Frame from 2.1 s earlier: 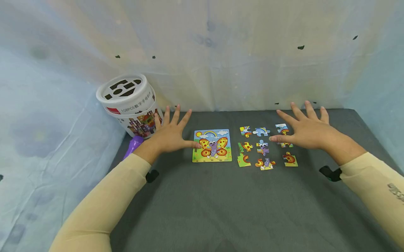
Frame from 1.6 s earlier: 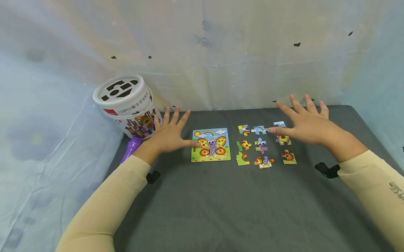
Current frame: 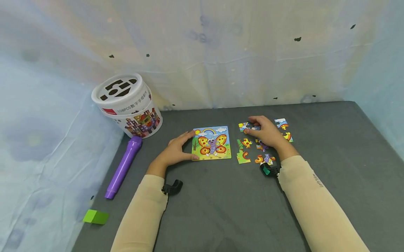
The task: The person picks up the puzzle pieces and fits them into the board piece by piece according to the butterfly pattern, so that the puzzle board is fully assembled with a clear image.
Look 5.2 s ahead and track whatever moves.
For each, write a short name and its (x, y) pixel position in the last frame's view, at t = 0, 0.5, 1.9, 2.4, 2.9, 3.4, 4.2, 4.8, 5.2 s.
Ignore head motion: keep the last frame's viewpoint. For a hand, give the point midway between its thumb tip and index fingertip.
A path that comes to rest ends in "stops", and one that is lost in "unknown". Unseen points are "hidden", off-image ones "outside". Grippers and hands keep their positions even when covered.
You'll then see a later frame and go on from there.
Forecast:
sun corner puzzle piece: (244, 127) (247, 126) (222, 132) (209, 133) (204, 133) (199, 133) stops
right hand: (245, 124) (246, 126) (223, 129) (209, 129) (204, 130) (199, 144) (196, 139) (222, 114) (247, 105)

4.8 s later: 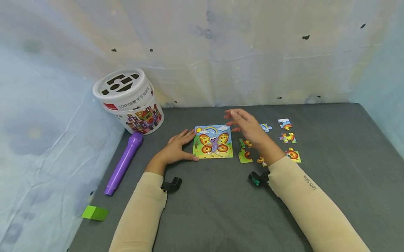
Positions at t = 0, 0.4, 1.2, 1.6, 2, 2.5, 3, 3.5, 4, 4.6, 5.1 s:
blue rainbow puzzle piece: (264, 127) (264, 127) (264, 127) (262, 128) (263, 127) (261, 124) (240, 129) (220, 131) (213, 131) stops
right hand: (226, 113) (251, 104) (280, 105) (265, 126) (266, 128) (264, 124) (242, 125) (221, 126) (213, 126) (211, 126) (204, 139)

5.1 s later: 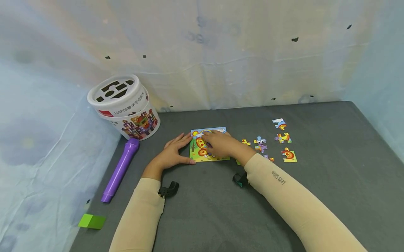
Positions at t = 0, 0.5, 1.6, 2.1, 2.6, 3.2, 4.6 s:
right hand: (200, 142) (199, 144) (207, 134) (248, 113) (285, 100) (295, 105) (271, 118)

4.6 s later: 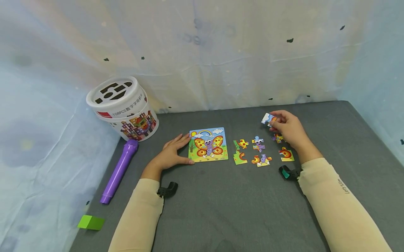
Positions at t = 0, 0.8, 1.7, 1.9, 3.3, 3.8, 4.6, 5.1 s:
cloud corner puzzle piece: (270, 120) (240, 135) (220, 134) stops
right hand: (268, 117) (238, 133) (220, 129) (218, 129) (210, 144) (223, 123) (250, 120) (242, 144)

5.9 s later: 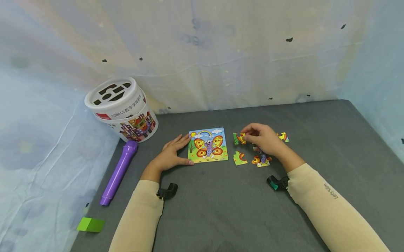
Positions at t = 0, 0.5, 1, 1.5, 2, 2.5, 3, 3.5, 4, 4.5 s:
yellow wing and grass puzzle piece: (240, 139) (224, 144) (206, 147) (197, 145) stops
right hand: (240, 136) (224, 141) (207, 145) (197, 142) (197, 142) (195, 155) (194, 157) (193, 156) (193, 156) (198, 149)

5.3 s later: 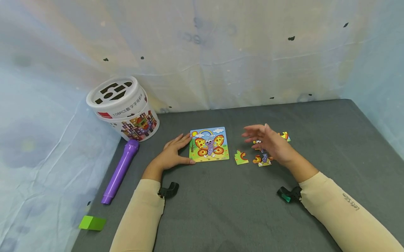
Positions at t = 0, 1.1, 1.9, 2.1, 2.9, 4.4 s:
purple butterfly face puzzle piece: (258, 144) (260, 143) (259, 140) (256, 139) (237, 145) (210, 143)
right hand: (253, 127) (258, 143) (257, 138) (254, 137) (234, 141) (206, 140)

